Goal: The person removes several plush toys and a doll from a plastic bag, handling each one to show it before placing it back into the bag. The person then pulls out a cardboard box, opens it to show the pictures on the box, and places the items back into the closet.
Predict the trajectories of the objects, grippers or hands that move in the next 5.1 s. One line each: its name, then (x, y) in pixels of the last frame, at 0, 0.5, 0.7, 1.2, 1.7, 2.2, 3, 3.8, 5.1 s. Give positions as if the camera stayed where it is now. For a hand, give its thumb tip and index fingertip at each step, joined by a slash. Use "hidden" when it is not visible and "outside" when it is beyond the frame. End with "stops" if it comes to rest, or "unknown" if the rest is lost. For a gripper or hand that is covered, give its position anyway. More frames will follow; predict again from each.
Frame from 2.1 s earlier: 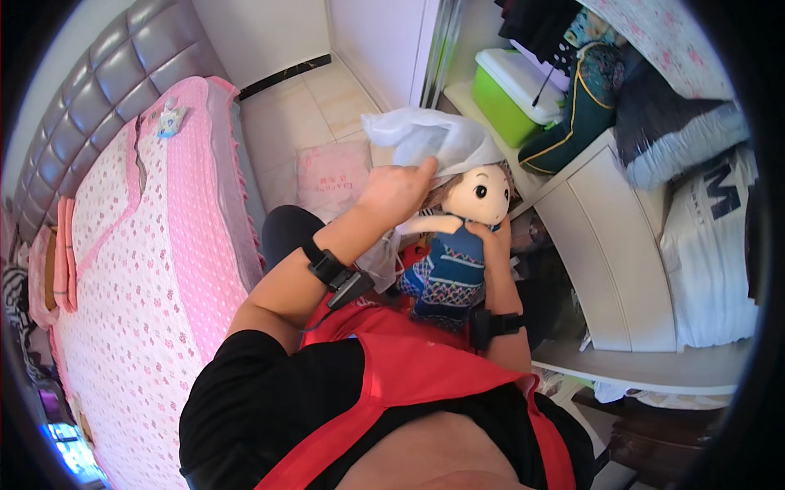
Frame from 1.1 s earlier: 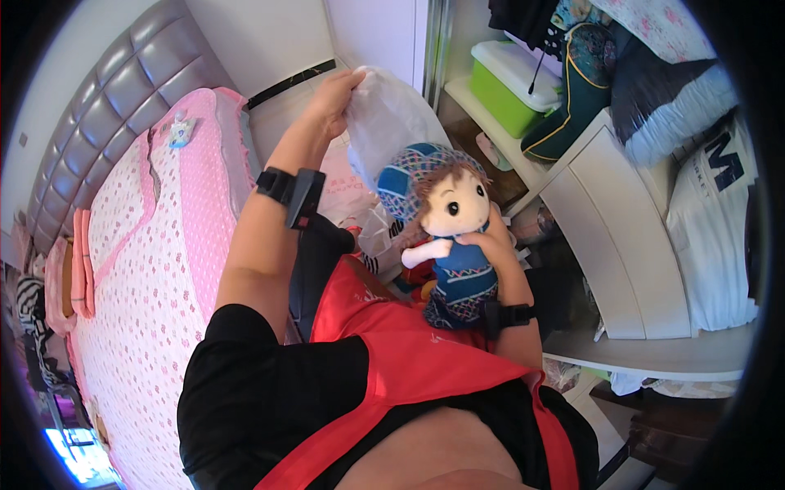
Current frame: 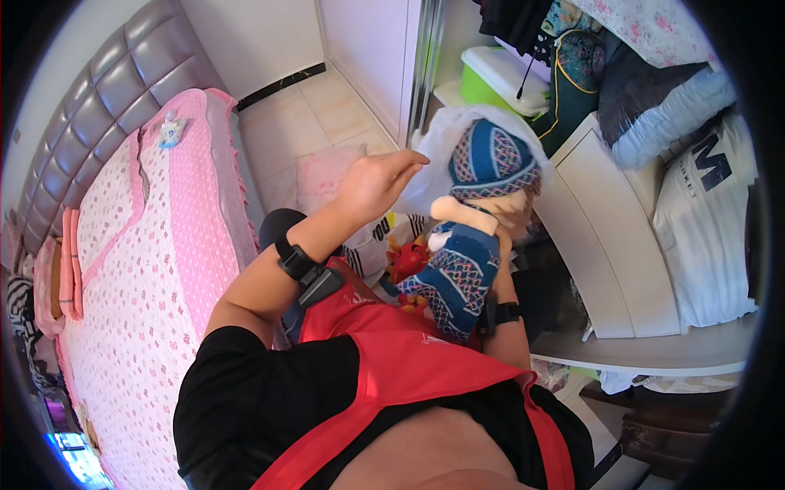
plush girl doll in blue dress and hat: (472, 223) (474, 229) (446, 243) (448, 248) (451, 230) (459, 217) (455, 204) (437, 202) (345, 201)
translucent white bag: (435, 153) (485, 132) (425, 162) (463, 155) (460, 126) (468, 161) (448, 191) (434, 205) (350, 206)
left hand: (418, 172)/(424, 157) (447, 143)/(446, 134) (489, 173)/(487, 162) (457, 238)/(470, 211) (424, 174)/(428, 146) (397, 226)/(399, 214) (430, 261)/(421, 261) (386, 221)/(381, 209) (373, 251)/(358, 225)
right hand: (472, 227)/(464, 219) (485, 230)/(473, 228) (451, 227)/(463, 200) (480, 228)/(486, 207) (463, 229)/(471, 207) (481, 202)/(487, 181) (466, 220)/(471, 202) (464, 211)/(470, 196) (397, 241)/(400, 229)

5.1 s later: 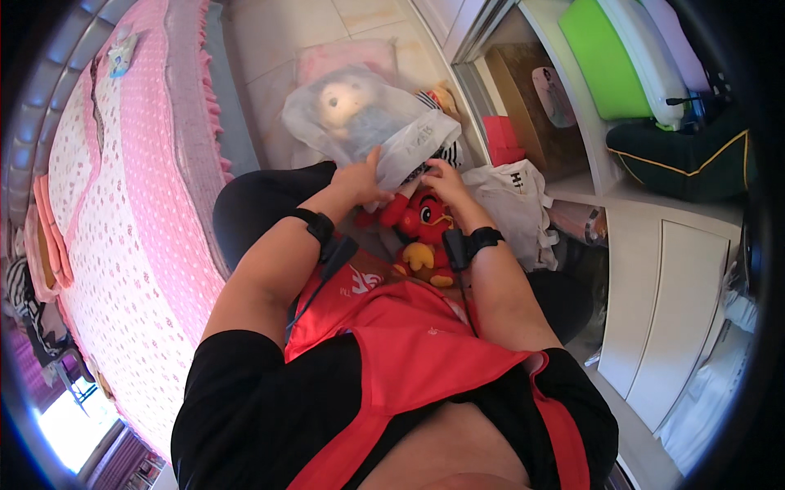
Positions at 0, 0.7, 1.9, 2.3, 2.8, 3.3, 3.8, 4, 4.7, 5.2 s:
plush girl doll in blue dress and hat: (362, 116) (357, 124) (398, 149) (404, 133) (369, 100) (364, 102) (381, 124) (378, 123) (363, 126) (365, 127)
translucent white bag: (368, 122) (360, 142) (379, 114) (376, 115) (352, 89) (359, 95) (378, 104) (387, 106) (371, 113) (359, 132)
left hand: (391, 192)/(376, 150) (373, 230)/(376, 215) (403, 57)/(407, 69) (383, 102)/(392, 100) (335, 65)/(345, 37) (331, 46)/(338, 40) (369, 92)/(372, 61) (344, 82)/(355, 54) (332, 119)/(340, 109) (385, 206)/(388, 196)
right hand: (422, 173)/(428, 156) (434, 168)/(419, 153) (425, 159)/(406, 163) (437, 122)/(423, 117) (412, 144)/(417, 141) (456, 130)/(454, 124) (440, 135)/(455, 119) (472, 121)/(475, 110) (452, 123)/(447, 115) (512, 160)/(519, 148)

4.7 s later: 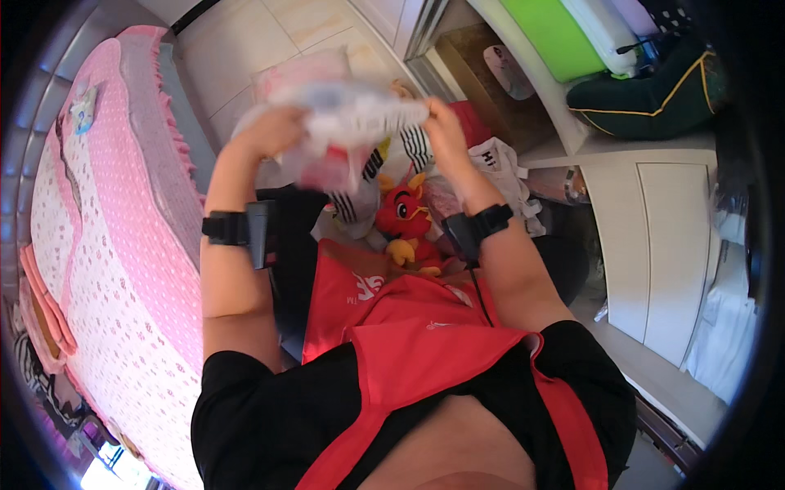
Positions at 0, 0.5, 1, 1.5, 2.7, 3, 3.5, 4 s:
plush girl doll in blue dress and hat: (331, 137) (334, 138) (333, 133) (331, 130) (327, 128) (329, 128) (321, 132) (309, 133)
translucent white bag: (337, 122) (328, 145) (327, 142) (325, 142) (321, 141) (323, 141) (316, 139) (309, 132)
gold cardboard box lid with lady picture: (493, 83) (493, 83) (493, 83) (493, 83) (492, 77) (490, 79) (484, 84) (448, 119)
left hand: (300, 135)/(307, 124) (367, 209)/(368, 199) (378, 203)/(378, 200) (392, 206)/(396, 197) (390, 204)/(390, 200) (390, 204)/(393, 195) (391, 187)/(397, 181) (382, 179)/(387, 170)
right hand: (416, 117)/(410, 110) (481, 142)/(485, 130) (472, 168)/(479, 161) (507, 143)/(500, 147) (532, 129)/(521, 131) (520, 126)/(513, 128) (534, 126)/(531, 133) (497, 173)/(484, 171)

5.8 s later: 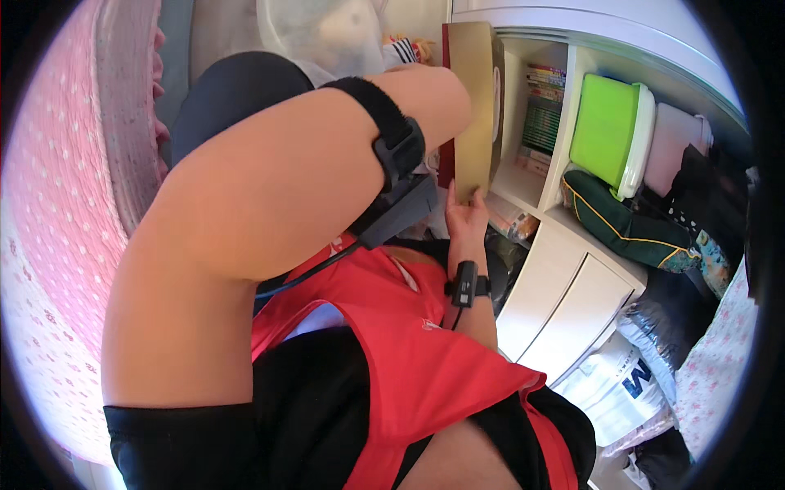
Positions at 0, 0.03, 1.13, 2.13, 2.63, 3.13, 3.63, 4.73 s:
plush girl doll in blue dress and hat: (337, 34) (339, 35) (426, 67) stops
translucent white bag: (321, 34) (323, 32) (425, 74) stops
gold cardboard box lid with lady picture: (476, 110) (475, 111) (448, 98) (457, 103) (471, 106) (480, 106) (478, 104) (483, 123)
box tray with three fashion dolls: (446, 159) (447, 160) hidden hidden hidden (494, 219) stops
left hand: (416, 149)/(418, 123) (412, 150)/(412, 124) (423, 108)/(391, 88) (432, 117)/(407, 95) (441, 102)/(404, 87) (443, 95)/(419, 60) (408, 100)/(413, 57) (400, 141)/(472, 101)
right hand: (482, 187)/(475, 176) (482, 189)/(476, 178) (459, 169)/(446, 164) (464, 167)/(457, 163) (495, 174)/(485, 164) (494, 170)/(493, 170) (483, 165)/(479, 156) (481, 180)/(478, 183)

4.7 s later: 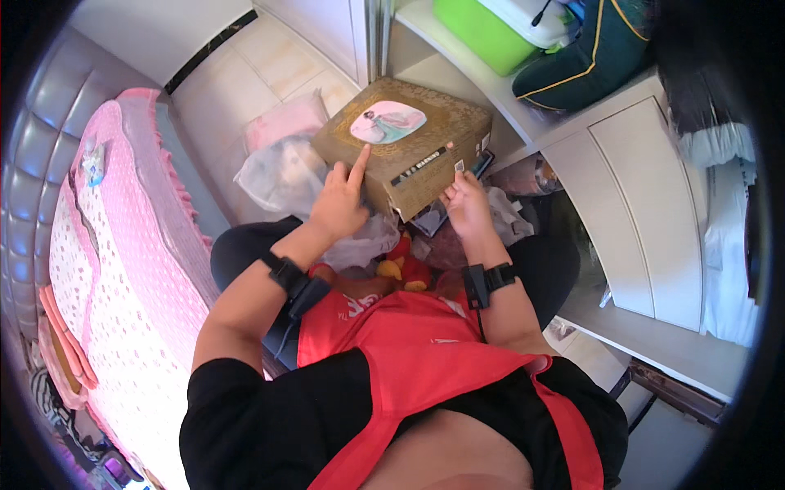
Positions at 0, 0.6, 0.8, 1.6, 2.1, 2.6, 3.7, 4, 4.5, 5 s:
gold cardboard box lid with lady picture: (401, 141) (402, 143) (402, 147) (398, 148) (323, 134) (314, 125) (318, 124) (314, 119) (291, 99) (282, 89)
left hand: (360, 205)/(364, 144) (373, 197)/(386, 153) (355, 180)/(358, 148) (270, 119)/(258, 99) (259, 114)/(247, 96) (269, 107)/(259, 87) (283, 85)/(272, 75) (281, 94)/(272, 83) (241, 97)/(228, 90) (207, 104)/(225, 90)
right hand: (459, 174)/(461, 178) (453, 158)/(451, 156) (450, 165)/(451, 162) (468, 179)/(448, 178) (396, 127)/(360, 123) (328, 150)/(321, 158) (372, 108)/(372, 123) (358, 86)/(359, 106) (366, 53)/(359, 69) (407, 68)/(399, 71)

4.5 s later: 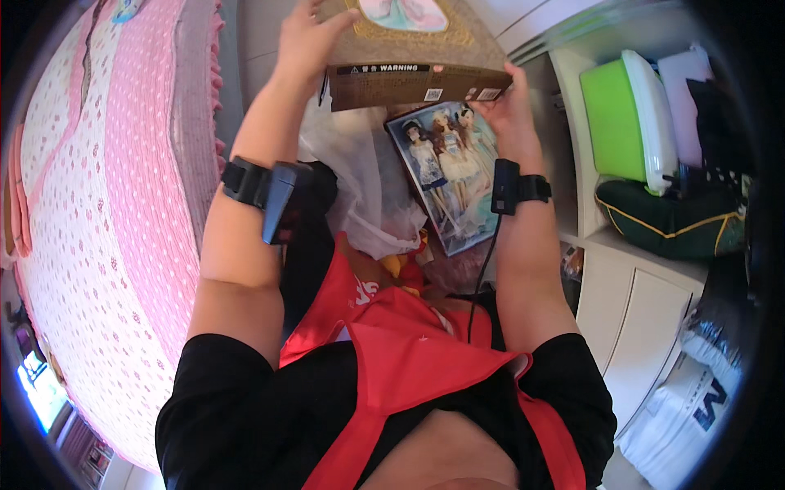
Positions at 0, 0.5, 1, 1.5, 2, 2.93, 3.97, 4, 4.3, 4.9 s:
gold cardboard box lid with lady picture: (411, 49) (419, 36) (379, 31) (376, 61) (384, 66) (408, 37) outside outside outside (363, 2)
box tray with three fashion dolls: (451, 171) (451, 171) (457, 170) (456, 168) (456, 168) (464, 172) (473, 171) (472, 170) (473, 170) (457, 169)
left hand: (374, 14)/outside outside outside outside outside outside outside stops
right hand: (507, 61)/(483, 65) (538, 107)/(523, 99) (487, 182)/(507, 168) (504, 209)/(527, 206) (491, 212)/(484, 214) (471, 233)/(462, 227) (439, 217)/(434, 213) (439, 218)/(434, 213) (442, 221)/(436, 220) (443, 225)/(433, 226)

